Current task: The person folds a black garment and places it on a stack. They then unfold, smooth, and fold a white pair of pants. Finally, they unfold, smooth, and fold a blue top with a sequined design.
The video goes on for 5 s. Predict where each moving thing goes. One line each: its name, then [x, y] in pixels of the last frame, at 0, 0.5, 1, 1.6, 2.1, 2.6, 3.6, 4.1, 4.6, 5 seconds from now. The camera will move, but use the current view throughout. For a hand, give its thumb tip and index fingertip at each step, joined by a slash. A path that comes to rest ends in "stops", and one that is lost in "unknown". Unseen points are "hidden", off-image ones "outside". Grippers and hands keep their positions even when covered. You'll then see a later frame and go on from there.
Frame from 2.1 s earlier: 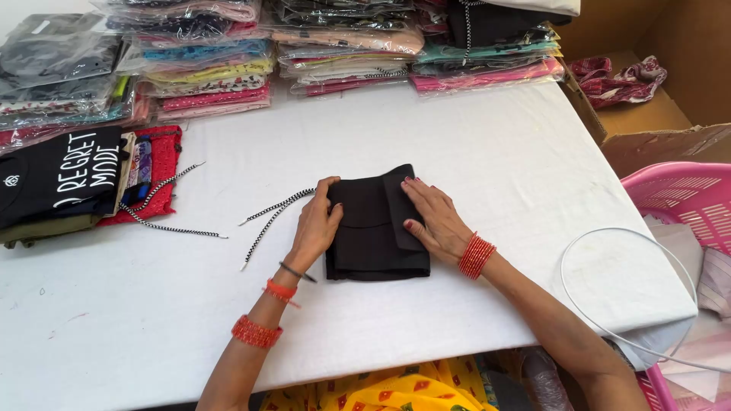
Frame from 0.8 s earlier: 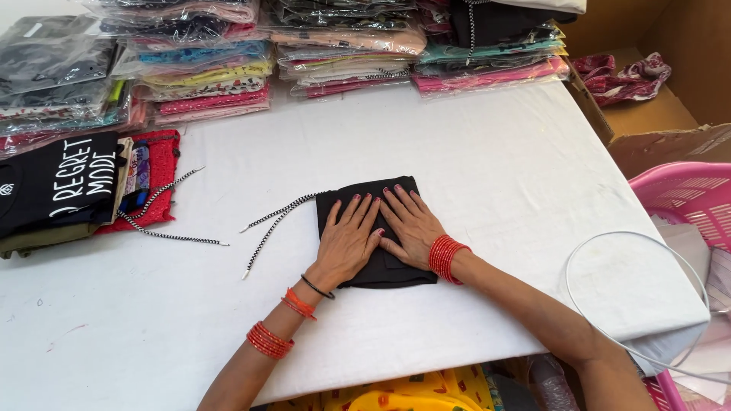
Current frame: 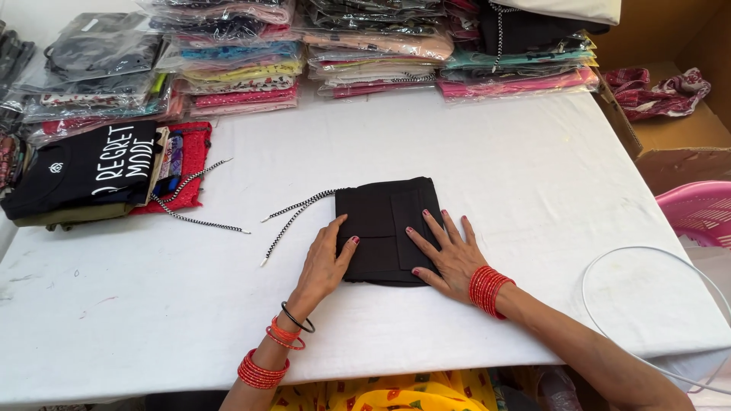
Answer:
black drawstring pants: [386, 231] [387, 232] [390, 233] [178, 221] outside [62, 164] [68, 158] stops
left hand: [356, 241]/[341, 217] [343, 225]/[325, 213] [344, 218]/[333, 195] [169, 233]/[163, 191] outside [88, 185]/[47, 180] unknown
right hand: [413, 271]/[407, 230] [416, 261]/[415, 220] [456, 212]/[454, 192] [453, 219]/[449, 201] [454, 223]/[451, 206] [452, 223]/[445, 212] [439, 231]/[430, 216] stops

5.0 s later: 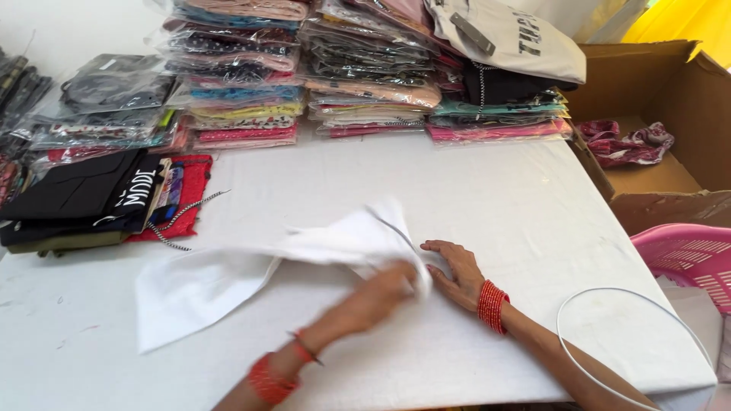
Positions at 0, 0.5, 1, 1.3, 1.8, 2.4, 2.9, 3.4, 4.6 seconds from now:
white drawstring pants: [291, 253] [326, 262] [326, 248] [369, 275] [393, 253] [394, 240] [330, 257] [349, 243] [335, 226]
left hand: [403, 300]/[403, 285] [338, 277]/[337, 251] [293, 230]/[295, 227] [326, 247]/[328, 256] [362, 220]/[381, 210] [299, 227]/[307, 219] [115, 204]/[119, 202] [297, 131]/[250, 102] [209, 229]/[218, 207]
right hand: [428, 269]/[423, 248] [421, 281]/[416, 258] [460, 243]/[452, 245] [494, 221]/[490, 219] [411, 292]/[422, 262] [500, 213]/[497, 203] [491, 193]/[482, 188] [471, 197]/[481, 180] [485, 216]/[486, 216]

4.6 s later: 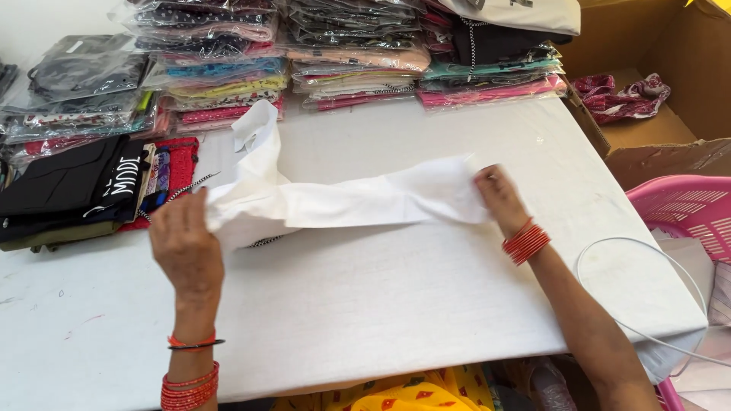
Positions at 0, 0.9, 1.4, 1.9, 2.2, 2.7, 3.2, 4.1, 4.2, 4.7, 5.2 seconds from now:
white drawstring pants: [326, 203] [372, 275] [373, 279] [369, 234] [371, 235] [372, 236] [374, 241] [376, 243] [376, 243] [373, 249] [372, 250]
left hand: [195, 213]/[202, 189] [241, 269]/[239, 264] [299, 284]/[284, 255] [261, 222]/[253, 201] [257, 223]/[246, 206] [273, 281]/[239, 254] [264, 285]/[235, 258] [372, 244]/[351, 213] [372, 244]/[347, 214] [333, 232]/[317, 228] [320, 245]/[321, 227]
right hand: [477, 185]/[478, 185] [524, 227]/[552, 198] [513, 209]/[523, 204] [511, 185]/[516, 185] [510, 191]/[531, 176] [528, 204]/[538, 179] [534, 204]/[542, 187] [477, 212]/[490, 180] [491, 212]/[508, 181] [500, 221]/[520, 193] [500, 221]/[520, 193]

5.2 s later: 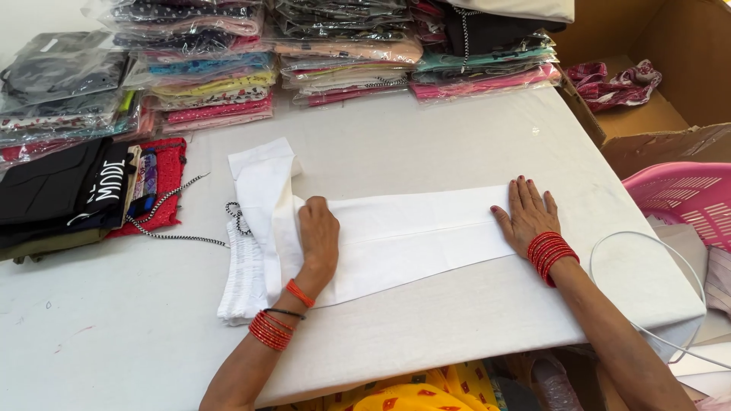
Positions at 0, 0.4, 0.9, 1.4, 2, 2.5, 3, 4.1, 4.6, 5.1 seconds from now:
left hand: [312, 240]/[312, 221] [294, 234]/[298, 227] [286, 217]/[285, 212] [267, 210]/[269, 211] [264, 211]/[262, 209] [279, 214]/[277, 194] [285, 319]/[290, 298] [220, 326]/[240, 309] [343, 225]/[337, 206] [293, 213]/[287, 207]
right hand: [493, 209]/[512, 181] [494, 210]/[513, 182] [495, 210]/[514, 181] [494, 210]/[514, 182] [495, 210]/[514, 181] [495, 211]/[515, 182] [514, 200]/[540, 192] [522, 199]/[540, 187] [432, 234]/[433, 200] [473, 200]/[483, 170]

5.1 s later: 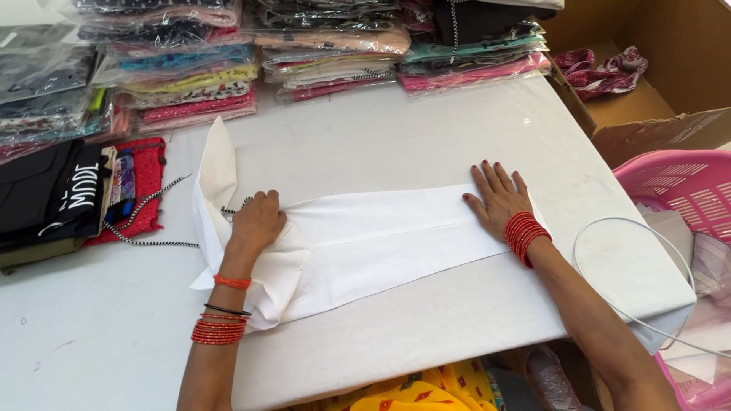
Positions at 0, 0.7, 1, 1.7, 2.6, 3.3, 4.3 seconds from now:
white drawstring pants: [356, 243] [363, 243] [363, 243] [363, 243] [362, 244] [378, 249] [368, 249]
left hand: [281, 215]/[275, 209] [366, 236]/[337, 202] [355, 229]/[321, 200] [361, 280]/[357, 251] [297, 156]/[292, 153] [372, 251]/[374, 241] [253, 326]/[216, 310]
right hand: [465, 197]/[474, 167] [465, 198]/[475, 169] [463, 198]/[475, 168] [509, 202]/[524, 174] [510, 204]/[529, 177] [480, 218]/[490, 183] [521, 204]/[524, 181]

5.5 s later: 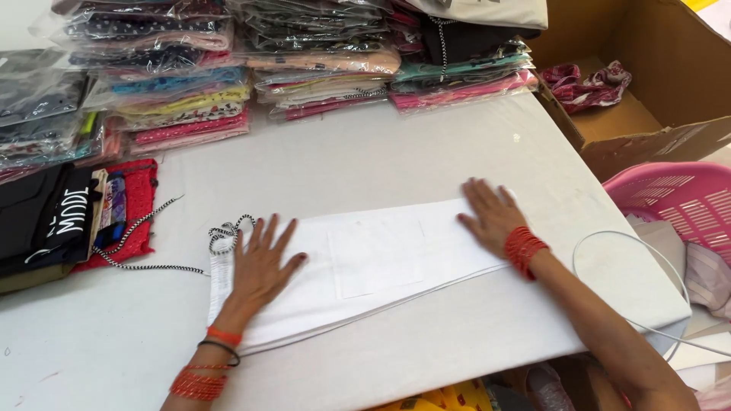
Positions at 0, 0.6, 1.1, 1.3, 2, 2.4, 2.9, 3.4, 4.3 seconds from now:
white drawstring pants: [365, 257] [365, 257] [365, 257] [365, 257] [387, 249] [354, 304] [367, 270] [374, 238] [373, 239]
left hand: [311, 257]/[298, 220] [347, 286]/[335, 245] [309, 335]/[305, 293] [275, 349]/[274, 310] [240, 278]/[227, 268] [117, 358]/[110, 335] [241, 238]/[231, 239] [258, 201]/[245, 201] [351, 289]/[334, 244]
right hand: [457, 218]/[463, 185] [436, 242]/[438, 200] [477, 250]/[469, 216] [502, 249]/[499, 212] [460, 281]/[448, 233] [562, 232]/[555, 223] [511, 199]/[518, 199] [527, 184]/[535, 186] [451, 207]/[462, 174]

